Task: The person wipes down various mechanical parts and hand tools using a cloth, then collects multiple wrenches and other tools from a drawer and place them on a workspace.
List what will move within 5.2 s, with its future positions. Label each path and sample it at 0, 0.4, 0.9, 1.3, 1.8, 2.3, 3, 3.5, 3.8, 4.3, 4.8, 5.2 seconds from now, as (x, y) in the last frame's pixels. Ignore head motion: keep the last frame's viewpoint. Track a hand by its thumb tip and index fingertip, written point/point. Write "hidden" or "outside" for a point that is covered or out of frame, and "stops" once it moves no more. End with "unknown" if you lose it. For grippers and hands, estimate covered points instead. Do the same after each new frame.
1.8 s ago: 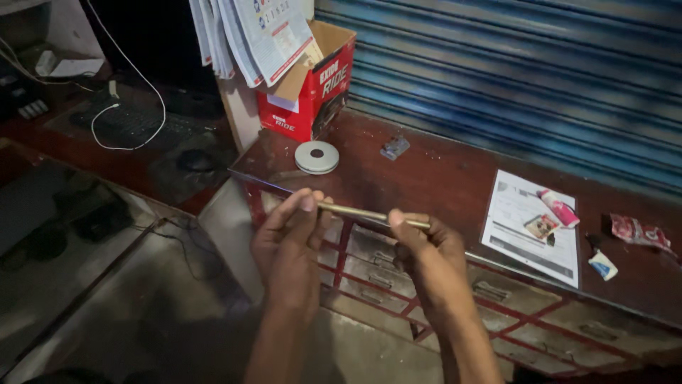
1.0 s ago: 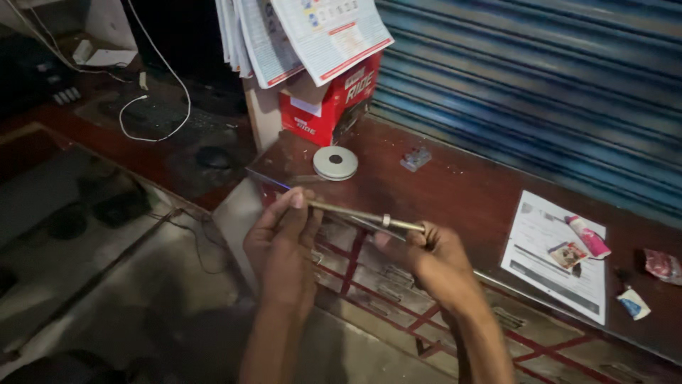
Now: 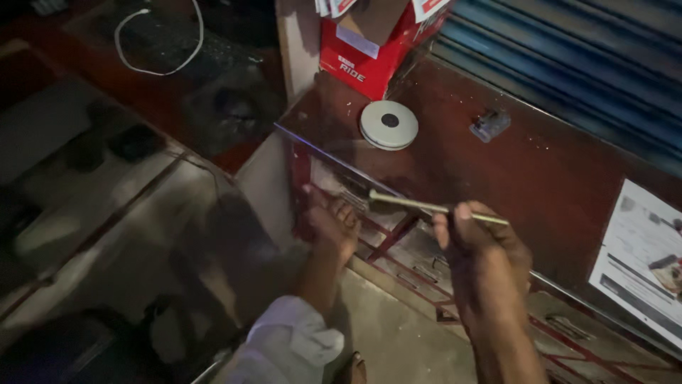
long threaded bolt with nut: (438, 209) (436, 212) (432, 230) (440, 260) (358, 261) (321, 229) (283, 259) (283, 259) (283, 259) hidden hidden hidden
wooden drawer: (352, 203) (342, 203) (353, 206) (350, 200) (325, 222) (319, 223) (320, 218) (308, 237) (304, 244) (297, 240) stops
bunch of T-handle and ring wrenches: hidden hidden hidden hidden (308, 207) (308, 207) (308, 207) (308, 207) (296, 210) (311, 221) (328, 225) (319, 225)
left hand: (309, 191)/(344, 197) (310, 189)/(337, 198) (312, 192)/(341, 205) (338, 212)/(343, 216) (303, 264)/(301, 282) (304, 268)/(300, 275) (308, 256)/(300, 269) (291, 298)/(286, 294) (272, 308)/(279, 302) (270, 237)/(265, 224) (315, 225)/(304, 220) (309, 237)/(306, 234)
right hand: (461, 212)/(462, 206) (458, 210)/(459, 209) (453, 223)/(451, 225) (465, 239)/(453, 242) (347, 246)/(342, 246) (321, 242)/(319, 235) (356, 223)/(359, 214) (328, 236)/(337, 226) (305, 235)/(317, 233) (317, 242)/(327, 244) (350, 235)/(346, 246) (344, 238)/(337, 255)

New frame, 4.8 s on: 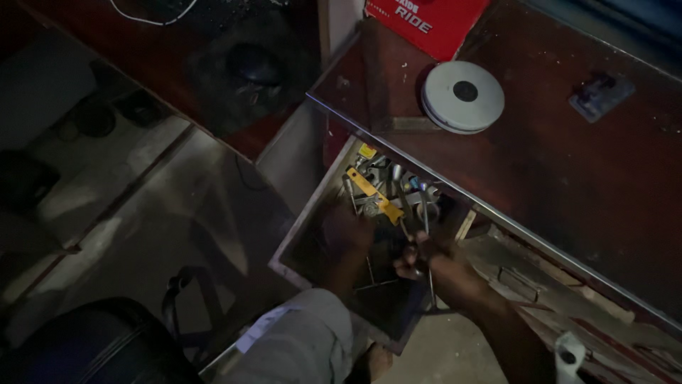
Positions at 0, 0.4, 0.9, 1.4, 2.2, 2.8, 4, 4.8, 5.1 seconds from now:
bunch of T-handle and ring wrenches: (421, 245) (422, 256) (417, 260) (373, 234) (355, 231) (303, 246) (290, 221) (311, 264) (296, 262)
flat yellow spanner: (373, 194) (373, 194) (373, 194) (373, 194) (373, 194) (373, 194) (366, 187) (474, 266) (473, 301)
flat silver spanner: hidden hidden hidden hidden hidden hidden hidden (405, 306) (404, 321)
left hand: (370, 214)/(356, 206) (362, 228)/(357, 222) (355, 220)/(353, 217) (356, 184)/(354, 183) (359, 202)/(375, 221) (285, 209)/(313, 218) (279, 183)/(292, 205) (296, 188)/(333, 197) (281, 194)/(306, 198)
right hand: (420, 236)/(412, 246) (418, 244)/(406, 261) (414, 255)/(400, 259) (384, 236)/(373, 248) (362, 247)/(368, 237) (378, 221)/(389, 194) (401, 205)/(399, 196) (423, 245)/(401, 246) (436, 268)/(424, 272)

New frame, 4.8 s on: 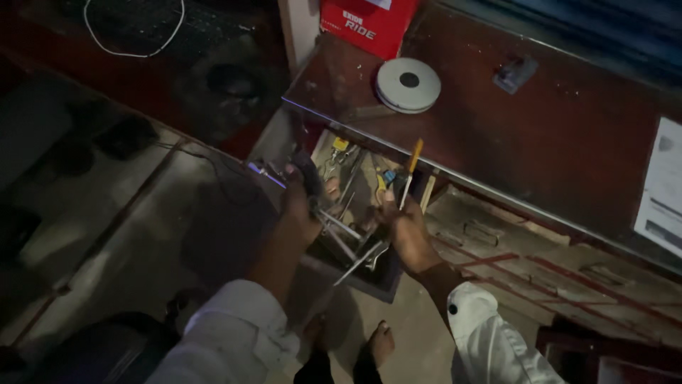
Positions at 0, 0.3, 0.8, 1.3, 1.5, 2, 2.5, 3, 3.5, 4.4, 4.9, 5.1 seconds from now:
wooden drawer: (360, 213) (360, 213) (362, 212) (367, 204) (381, 192) (385, 190) hidden hidden hidden hidden hidden hidden
bunch of T-handle and ring wrenches: (309, 208) (298, 216) (284, 230) (290, 183) (308, 170) (474, 175) outside hidden hidden hidden hidden hidden
flat yellow spanner: (410, 171) (425, 223) (438, 260) (470, 244) (492, 215) outside hidden hidden hidden hidden hidden hidden
flat silver spanner: (384, 240) (388, 266) (385, 281) (406, 240) (434, 199) (581, 246) outside outside hidden hidden hidden hidden
left hand: (290, 167)/(320, 173) (277, 177)/(298, 180) (264, 193)/(270, 207) (271, 151)/(281, 166) (286, 137)/(298, 152) (475, 111)/(491, 136) outside outside unknown
right hand: (390, 189)/(376, 198) (408, 218)/(400, 225) (421, 245)/(403, 255) (452, 221)/(442, 223) (478, 184)/(467, 182) (601, 187)/(585, 189) outside outside unknown

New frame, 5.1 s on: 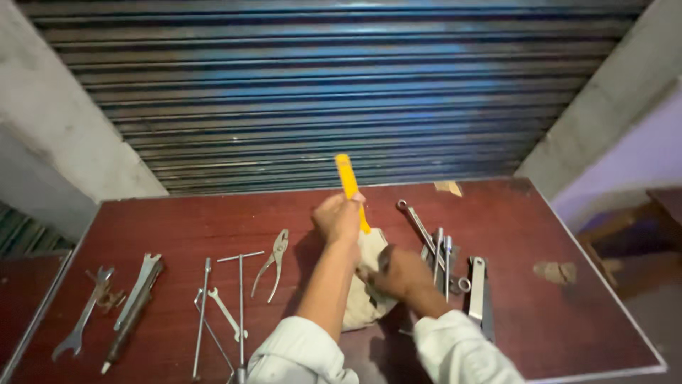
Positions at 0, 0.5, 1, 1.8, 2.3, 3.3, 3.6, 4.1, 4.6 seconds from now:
flat yellow spanner: (352, 193) (337, 195) (408, 159) (383, 147) (376, 168) (367, 168) (373, 175) hidden hidden
beige cloth: (368, 279) (364, 146) (395, 141) (395, 171) (427, 151) (389, 148) (437, 110) (400, 129) (404, 133)
left hand: (357, 192)/(361, 195) (356, 167)/(348, 163) (369, 169)/(373, 160) (372, 155)/(380, 137) (361, 150)/(370, 147) (373, 158)/(379, 157) (392, 152)/(397, 161) (380, 165)/(393, 177) (386, 183)/(400, 183)
right hand: (370, 265)/(385, 255) (407, 149)/(379, 143) (404, 155)/(405, 138) (389, 165)/(383, 160) (445, 148)/(425, 150) (414, 153)/(411, 155) (442, 129)/(418, 121) (395, 161)/(397, 159) (394, 158)/(402, 144)

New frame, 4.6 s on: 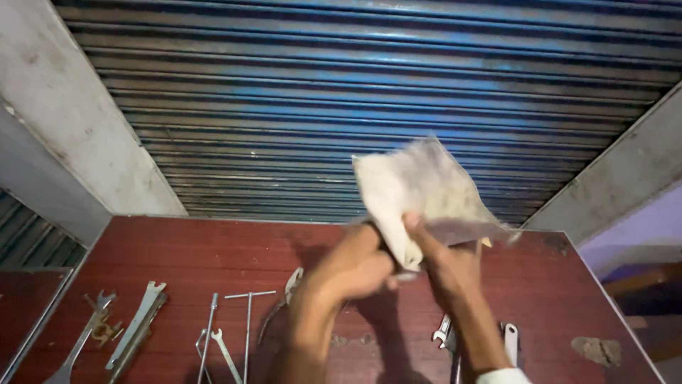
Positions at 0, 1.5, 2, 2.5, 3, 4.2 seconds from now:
flat yellow spanner: hidden hidden (390, 225) (338, 203) (325, 200) (342, 205)
beige cloth: (424, 197) (468, 192) (452, 210) (408, 235) (484, 191) (396, 199)
left hand: (397, 250)/(414, 251) (406, 226)/(395, 199) (394, 219)/(381, 210) (363, 197)/(366, 192) (306, 186)/(323, 170) (373, 201)/(371, 189)
right hand: (410, 221)/(420, 202) (446, 193)/(442, 188) (436, 211)/(435, 203) (425, 225)/(416, 231) (498, 202)/(495, 194) (404, 206)/(392, 205)

